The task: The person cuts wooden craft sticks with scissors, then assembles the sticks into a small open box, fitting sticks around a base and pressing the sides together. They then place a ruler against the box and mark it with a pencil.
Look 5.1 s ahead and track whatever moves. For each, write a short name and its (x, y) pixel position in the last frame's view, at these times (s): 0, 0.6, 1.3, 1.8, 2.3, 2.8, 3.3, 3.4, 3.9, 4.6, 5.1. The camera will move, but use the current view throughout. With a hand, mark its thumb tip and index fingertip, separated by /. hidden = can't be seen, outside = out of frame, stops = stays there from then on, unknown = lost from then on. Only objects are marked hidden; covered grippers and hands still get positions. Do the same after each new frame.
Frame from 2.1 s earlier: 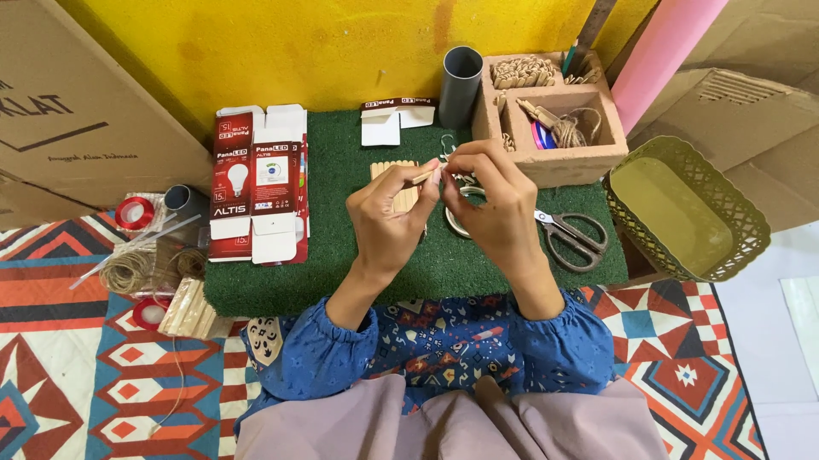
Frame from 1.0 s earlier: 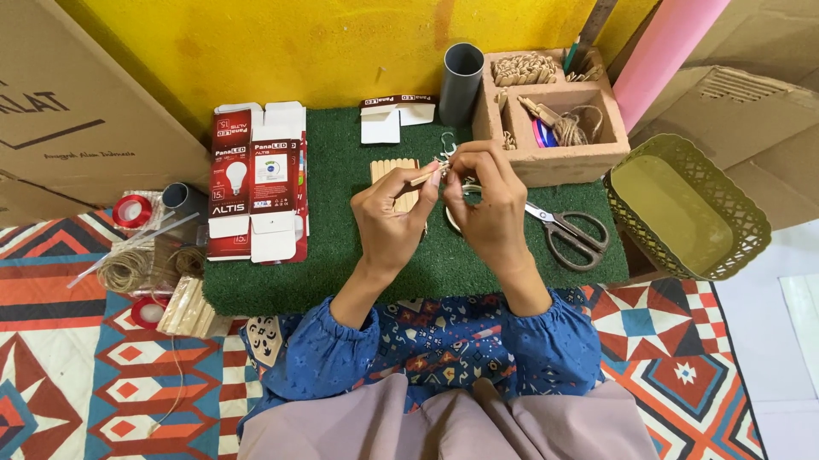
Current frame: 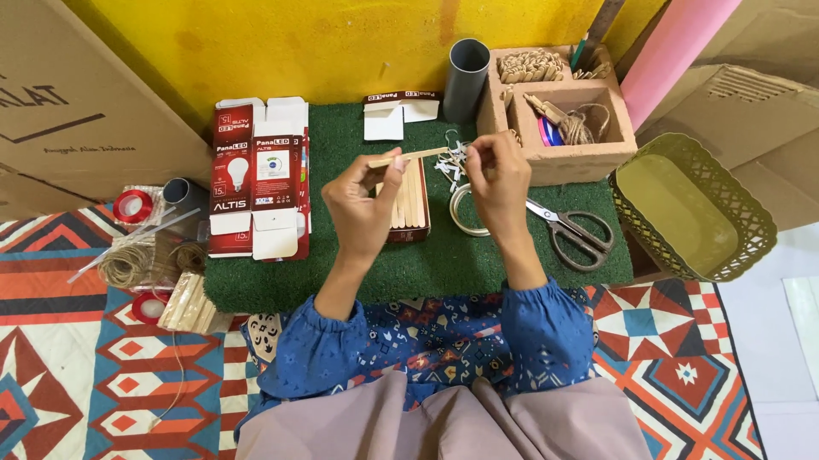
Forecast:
wooden craft stick: (409, 156) (406, 152) (426, 170) (422, 188) (422, 192) stops
left hand: (398, 163)/(401, 156) (398, 150)/(398, 151) (418, 140)/(420, 127) (413, 164)/(417, 154) (415, 168)/(418, 157) (413, 168)/(418, 158) (414, 169)/(420, 160) (414, 169)/(419, 160) (411, 170)/(416, 162) (415, 183)/(414, 160) (417, 183)/(417, 158)
right hand: (471, 148)/(473, 150) (439, 176)/(444, 159) (435, 200)/(435, 199) (430, 210)/(431, 209) (427, 215)/(428, 213) (412, 234)/(426, 204) (412, 233)/(425, 205) (412, 234)/(424, 206) (412, 232)/(421, 208) (413, 233)/(418, 213) (423, 196)/(427, 168)

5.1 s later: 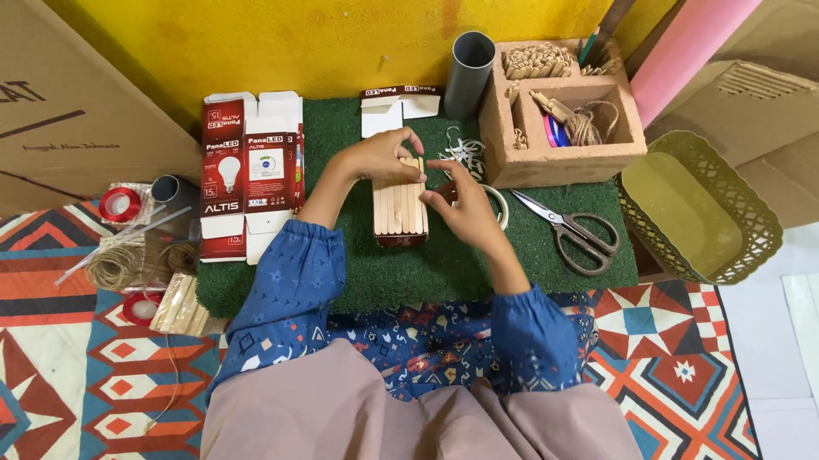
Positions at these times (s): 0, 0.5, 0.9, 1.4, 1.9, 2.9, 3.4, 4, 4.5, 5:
small cardboard box clad in craft sticks: (399, 204) (399, 199) (399, 199) (400, 201) (400, 200) (397, 174) (401, 176) (400, 177) (396, 180) (415, 186)
left hand: (419, 181)/(418, 153) (397, 259)/(378, 154) (409, 247)/(379, 154) (410, 248)/(381, 156) (410, 247)/(379, 155) (393, 183)/(376, 174) (407, 225)/(370, 132) (412, 219)/(389, 160) (421, 213)/(373, 162) (411, 228)/(385, 160)
right hand: (424, 195)/(429, 166) (416, 197)/(416, 152) (422, 199)/(420, 156) (418, 203)/(421, 157) (418, 186)/(414, 160) (420, 181)/(420, 170) (401, 217)/(429, 125) (392, 215)/(417, 139) (376, 224)/(423, 143) (420, 214)/(425, 141)

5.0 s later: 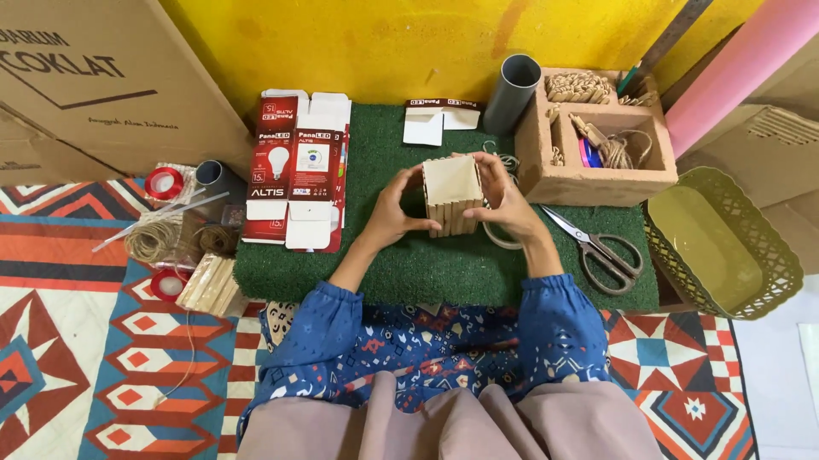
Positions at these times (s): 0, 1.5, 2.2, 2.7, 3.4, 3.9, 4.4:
left hand: (444, 234)/(426, 168) (449, 216)/(432, 195) (464, 234)/(437, 166) (463, 232)/(438, 167) (438, 222)/(432, 215) (448, 234)/(418, 180) (456, 217)/(424, 182)
right hand: (457, 221)/(469, 153) (459, 231)/(491, 171) (469, 227)/(485, 168) (474, 228)/(485, 169) (471, 230)/(486, 169) (467, 228)/(493, 160) (429, 201)/(441, 183)

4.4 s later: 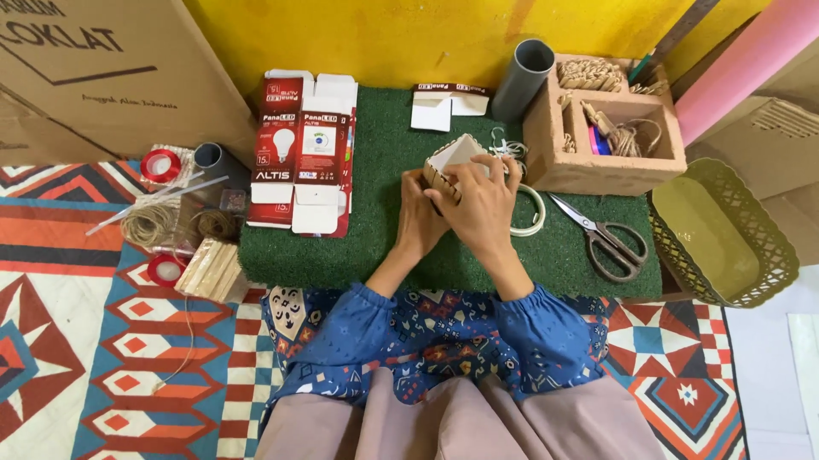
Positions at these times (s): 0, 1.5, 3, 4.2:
small cardboard box clad in craft sticks: (454, 169) (458, 166) (438, 198) (440, 189)
left hand: (460, 207)/(428, 170) (454, 201)/(441, 146) (453, 197)/(440, 183) (450, 178)/(450, 150)
right hand: (435, 190)/(448, 171) (467, 203)/(465, 169) (475, 219)/(490, 156) (454, 219)/(469, 182)

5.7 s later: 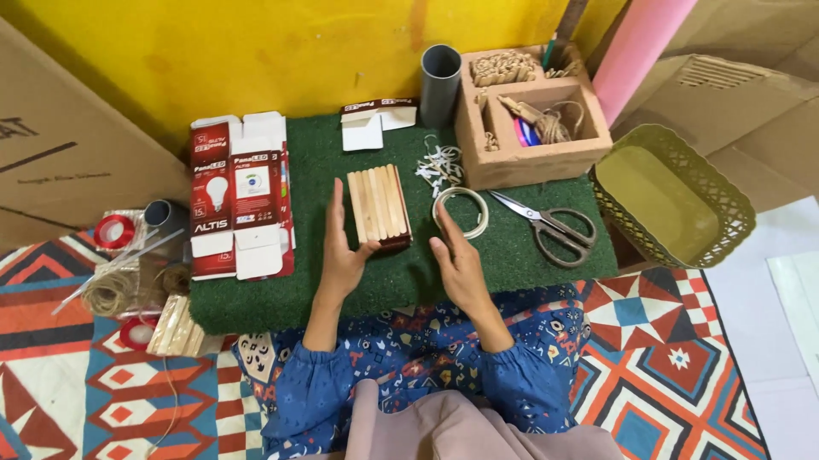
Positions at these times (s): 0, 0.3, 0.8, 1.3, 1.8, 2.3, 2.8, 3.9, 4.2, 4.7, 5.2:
wooden craft stick: hidden hidden hidden hidden hidden hidden (463, 124) (406, 201) (405, 203) (401, 201) (396, 204)
left hand: (384, 247)/(337, 181) (418, 177)/(420, 150) (442, 134)/(454, 128) (477, 85)/(483, 84) (478, 92)/(479, 90) (488, 71)/(489, 69) (465, 83)/(469, 81) (398, 243)/(387, 175) (396, 243)/(386, 175) (392, 244)/(385, 178) (399, 245)/(388, 181)
right hand: (434, 239)/(436, 202) (486, 206)/(492, 173) (509, 178)/(511, 155) (543, 102)/(538, 79) (545, 104)/(540, 87) (527, 102)/(525, 86) (473, 120)/(469, 107) (411, 194)/(406, 184) (410, 194)/(406, 184) (406, 194)/(402, 181) (399, 194)/(394, 169)

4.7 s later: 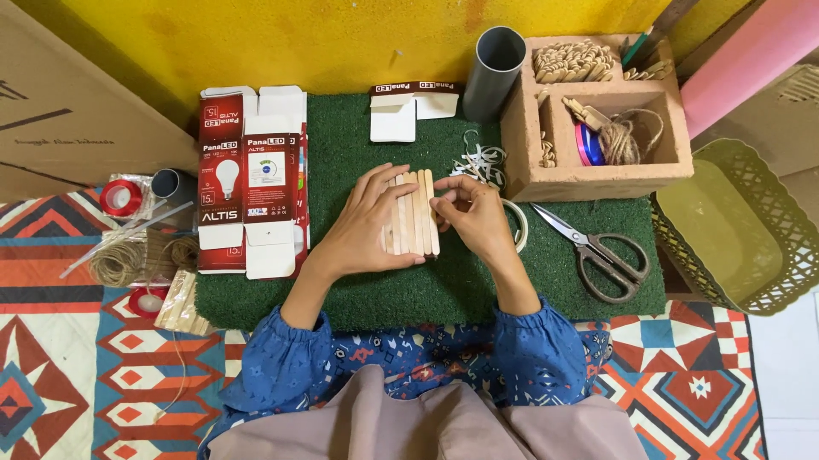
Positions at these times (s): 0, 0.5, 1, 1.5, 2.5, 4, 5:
left hand: (417, 265)/(417, 187) (426, 268)/(420, 191) (416, 233)/(401, 167) (400, 231)/(378, 192) (427, 262)/(362, 182) (424, 262)/(377, 189) (426, 267)/(374, 186)
right hand: (440, 205)/(435, 187) (432, 206)/(429, 174) (432, 207)/(429, 175) (438, 212)/(434, 180) (430, 242)/(430, 237) (425, 252)/(433, 213) (427, 254)/(438, 215)

